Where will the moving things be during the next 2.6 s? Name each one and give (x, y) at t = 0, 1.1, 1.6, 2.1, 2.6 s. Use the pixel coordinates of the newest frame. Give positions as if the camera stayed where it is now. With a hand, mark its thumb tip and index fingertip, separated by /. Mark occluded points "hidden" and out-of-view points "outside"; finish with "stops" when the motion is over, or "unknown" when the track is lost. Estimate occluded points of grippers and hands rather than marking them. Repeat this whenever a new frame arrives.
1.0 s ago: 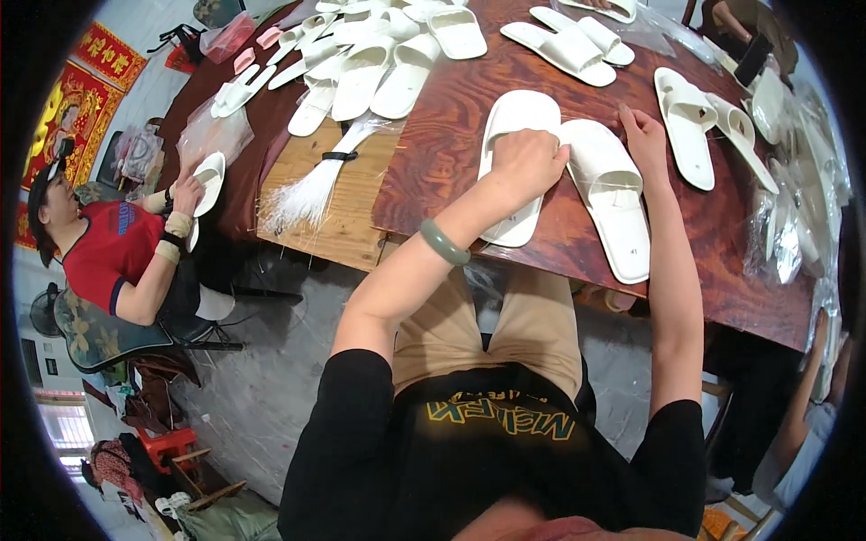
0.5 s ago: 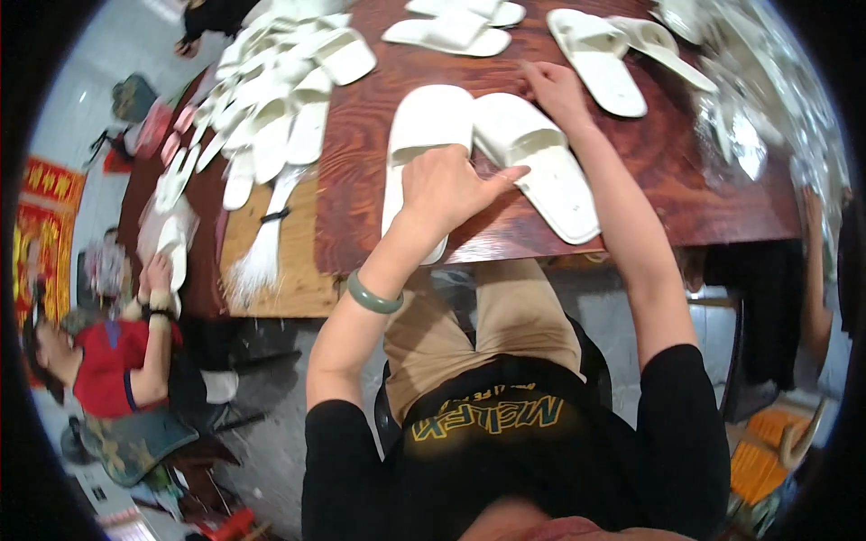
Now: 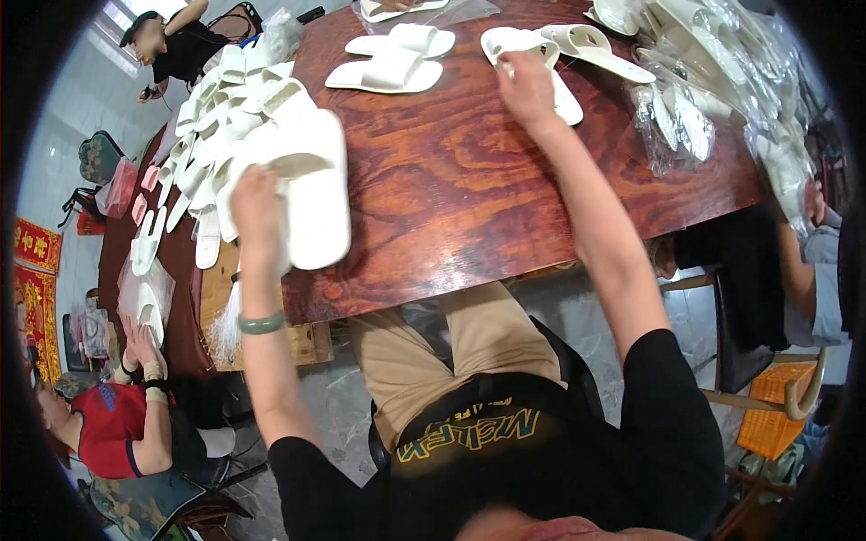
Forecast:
white slipper: (254, 183) (196, 264) stops
white slipper: (313, 184) (227, 234) stops
white slipper: (532, 73) (459, 158) (395, 226) stops
white slipper: (595, 50) (497, 118) (461, 205) (459, 199) (467, 198)
left hand: (272, 173)/(275, 187) (404, 189)/(355, 149) (371, 216)/(339, 167) (411, 236)/(363, 169) (436, 252)/(412, 208)
right hand: (501, 64)/(504, 55) (484, 103)/(471, 81) (429, 200)/(426, 166) (406, 250)/(394, 233) (435, 243)/(429, 233)

